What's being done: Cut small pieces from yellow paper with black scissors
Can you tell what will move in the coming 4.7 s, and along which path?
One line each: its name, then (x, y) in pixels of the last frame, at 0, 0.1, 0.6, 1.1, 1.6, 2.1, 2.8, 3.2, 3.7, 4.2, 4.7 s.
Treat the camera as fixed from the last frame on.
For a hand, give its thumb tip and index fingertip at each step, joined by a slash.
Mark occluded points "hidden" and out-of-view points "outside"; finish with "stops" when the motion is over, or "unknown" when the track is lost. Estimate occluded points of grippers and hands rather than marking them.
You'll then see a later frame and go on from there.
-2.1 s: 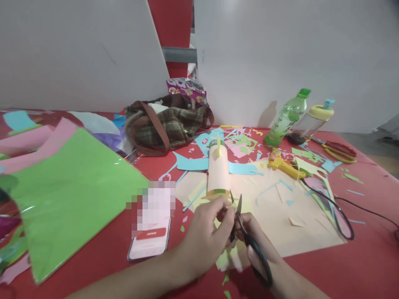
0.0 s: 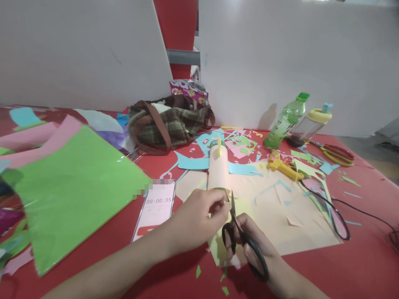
black scissors: (238, 228) (238, 228) (235, 229) (238, 226) (251, 224) (247, 223) (244, 225) (256, 213) (256, 214) (251, 215) (238, 228)
small yellow paper piece: (229, 201) (229, 201) (225, 202) (225, 206) (234, 235) (234, 235) (233, 235) (232, 220) (238, 223) (234, 219) (228, 196)
left hand: (226, 206)/(219, 220) (226, 206)/(218, 220) (224, 207)/(217, 221) (224, 209)/(213, 221) (226, 238)/(222, 252) (227, 236)/(222, 252) (226, 237)/(220, 250) (228, 220)/(229, 231) (236, 224)/(232, 234) (233, 212)/(230, 224) (226, 199)/(225, 210)
right hand: (250, 247)/(240, 242) (249, 249)/(240, 243) (241, 247)/(239, 241) (243, 241)/(243, 228) (232, 239)/(249, 215) (229, 235)/(243, 216) (227, 243)/(241, 213) (240, 223)/(250, 202) (239, 221)/(249, 203) (237, 223)/(243, 205) (239, 239)/(229, 217)

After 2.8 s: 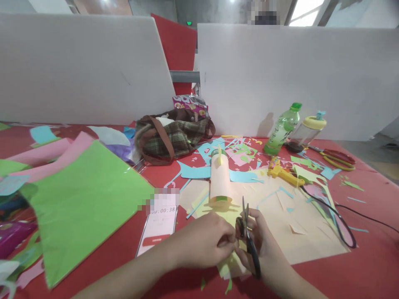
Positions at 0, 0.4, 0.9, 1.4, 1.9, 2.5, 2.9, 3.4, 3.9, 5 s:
black scissors: (246, 233) (257, 220) (257, 221) (253, 223) (240, 235) stops
small yellow paper piece: (236, 243) (235, 227) (240, 230) (236, 226) (229, 203) (232, 209) stops
left hand: (230, 245)/(223, 258) (231, 227)/(232, 239) (239, 231)/(235, 242) (235, 219)/(232, 232) (228, 207)/(227, 217) (229, 212)/(229, 225) (231, 213)/(232, 225) (229, 213)/(230, 225) stops
right hand: (231, 251)/(243, 221) (242, 230)/(251, 209) (242, 228)/(250, 210) (239, 231)/(245, 213) (242, 246)/(231, 225) (242, 245)/(227, 230) (245, 246)/(229, 234) (245, 246)/(229, 229) (243, 244)/(230, 228) (244, 246)/(230, 232)

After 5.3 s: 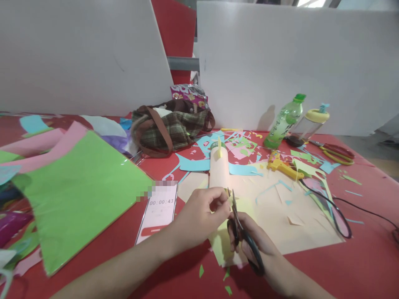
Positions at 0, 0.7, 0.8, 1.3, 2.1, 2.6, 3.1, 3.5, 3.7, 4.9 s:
black scissors: (239, 226) (235, 228) (234, 228) (237, 224) (244, 225) (239, 235) (254, 213) (259, 215) (258, 214) (241, 226)
small yellow paper piece: (230, 199) (223, 200) (223, 201) (225, 206) (233, 235) (230, 245) (237, 224) (240, 220) (240, 220) (226, 196)
left hand: (228, 205)/(224, 216) (221, 205)/(215, 215) (220, 205)/(214, 216) (224, 209)/(217, 220) (226, 238)/(223, 252) (223, 245)/(219, 258) (238, 227)/(233, 237) (238, 222)/(235, 235) (236, 224)/(232, 237) (227, 197)/(223, 211)
right hand: (241, 238)/(228, 223) (235, 240)/(226, 224) (235, 241)/(226, 225) (237, 236)/(228, 221) (231, 235)/(236, 215) (227, 254)/(231, 229) (239, 220)/(247, 204) (242, 220)/(250, 203) (241, 220)/(250, 204) (249, 243)/(229, 213)

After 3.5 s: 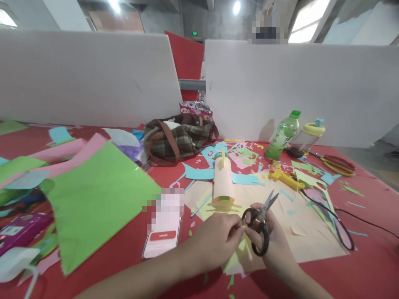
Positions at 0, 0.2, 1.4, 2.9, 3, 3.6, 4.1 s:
black scissors: (260, 221) (260, 220) (243, 231) stops
small yellow paper piece: (243, 226) (243, 226) (230, 202) (233, 207) stops
left hand: (241, 227)/(239, 241) (239, 229)/(236, 242) (231, 203)/(227, 216) (234, 210)/(231, 222) (234, 208)/(232, 221) (235, 210)/(231, 223) (234, 211)/(229, 224)
right hand: (245, 226)/(252, 210) (243, 225)/(252, 211) (251, 245)/(232, 219) (254, 253)/(231, 223) (253, 250)/(232, 222) (253, 252)/(232, 221) (250, 250)/(230, 224)

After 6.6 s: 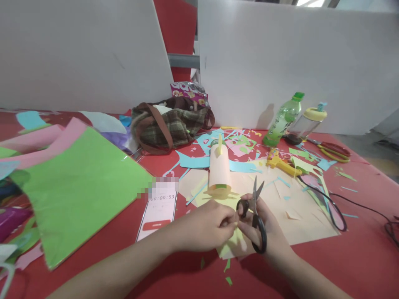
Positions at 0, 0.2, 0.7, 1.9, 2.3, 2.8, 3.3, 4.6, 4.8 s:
black scissors: (253, 211) (251, 212) (253, 210) (239, 215) (239, 218) stops
small yellow paper piece: (238, 221) (237, 222) (236, 218) (227, 188) (229, 192) (230, 192) (230, 192) stops
left hand: (232, 224)/(227, 237) (232, 226)/(227, 239) (230, 218)/(228, 230) (228, 189)/(223, 202) (229, 193)/(226, 207) (232, 195)/(229, 208) (230, 195)/(229, 208) (232, 197)/(227, 212) (233, 196)/(228, 214)
right hand: (239, 222)/(243, 202) (236, 223)/(241, 203) (237, 221)/(243, 201) (241, 224)/(231, 207) (244, 230)/(230, 209) (245, 229)/(230, 209) (246, 228)/(230, 206) (244, 230)/(230, 209) (245, 232)/(229, 210)

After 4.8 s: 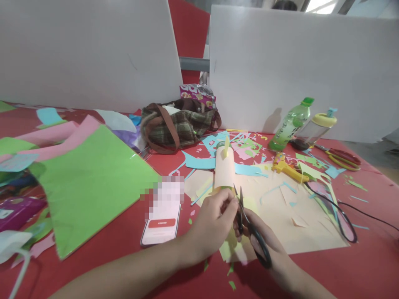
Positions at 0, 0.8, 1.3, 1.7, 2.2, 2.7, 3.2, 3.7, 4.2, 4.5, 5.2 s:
black scissors: (246, 222) (246, 224) (246, 224) (246, 223) (246, 222) (243, 223) (241, 225) (259, 218) (257, 218) (261, 215) (264, 214)
small yellow paper piece: (238, 198) (238, 199) (239, 199) (239, 198) (238, 197) (235, 198) (231, 197) (242, 225) (241, 227) (239, 221) (245, 222)
left hand: (240, 199)/(234, 217) (240, 201)/(236, 219) (241, 200)/(236, 220) (237, 200)/(237, 216) (236, 200)/(237, 215) (234, 200)/(231, 214) (226, 201)/(221, 212) (234, 229)/(227, 238) (233, 229)/(228, 241) (232, 220)/(234, 233) (242, 223)/(238, 236)
right hand: (252, 236)/(235, 213) (252, 236)/(234, 215) (252, 238)/(234, 216) (251, 237)/(234, 213) (253, 239)/(235, 215) (249, 239)/(232, 217) (243, 236)/(231, 217) (243, 229)/(248, 206) (241, 227)/(247, 208) (245, 223)/(251, 205) (247, 222)/(254, 204)

